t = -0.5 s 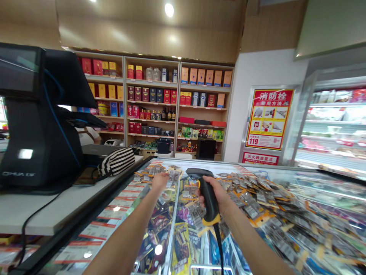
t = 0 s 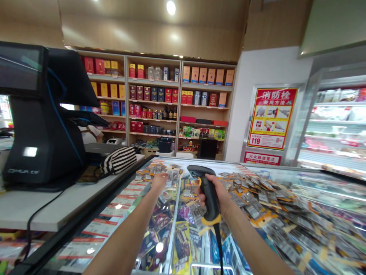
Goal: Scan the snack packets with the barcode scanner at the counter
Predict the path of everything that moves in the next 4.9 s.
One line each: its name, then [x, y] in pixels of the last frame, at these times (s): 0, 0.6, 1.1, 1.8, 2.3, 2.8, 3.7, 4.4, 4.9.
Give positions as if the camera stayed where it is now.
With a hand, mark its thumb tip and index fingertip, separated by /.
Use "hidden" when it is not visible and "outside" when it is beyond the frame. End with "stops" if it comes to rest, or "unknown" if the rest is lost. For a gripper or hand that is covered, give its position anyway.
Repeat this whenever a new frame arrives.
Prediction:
black and yellow barcode scanner: [209, 194] [197, 198] [198, 202] [201, 206] [204, 205] stops
clear snack packet with orange edge: [169, 179] [162, 183] [162, 182] [164, 182] [166, 184] [166, 184] [169, 195] [165, 184] [166, 183]
right hand: [206, 176]/[197, 181] [195, 179]/[189, 190] [195, 181]/[187, 190] [195, 184]/[190, 194] [198, 184]/[190, 191] [198, 184]/[190, 192] [202, 186]/[194, 193] [198, 185]/[193, 193] [200, 184]/[195, 193]

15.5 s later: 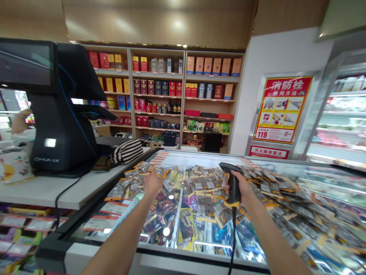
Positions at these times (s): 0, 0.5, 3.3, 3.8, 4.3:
black and yellow barcode scanner: [233, 183] [217, 187] [195, 198] [202, 191] [229, 186]
clear snack packet with orange edge: [160, 173] [166, 184] hidden hidden hidden
left hand: [163, 179]/[159, 175] [164, 183]/[161, 183] unknown
right hand: [231, 172]/[229, 179] [214, 174]/[212, 180] [191, 182]/[188, 189] [199, 176]/[198, 184] [226, 173]/[225, 180]

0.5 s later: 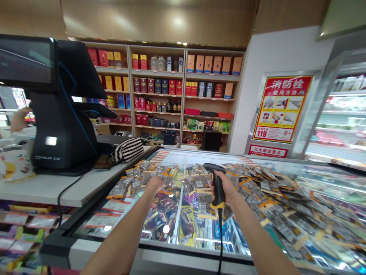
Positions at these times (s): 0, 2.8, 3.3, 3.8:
black and yellow barcode scanner: [218, 185] [196, 195] [203, 188] [229, 183]
right hand: [215, 172]/[213, 178] [192, 179]/[189, 187] [200, 174]/[199, 182] [226, 171]/[225, 178]

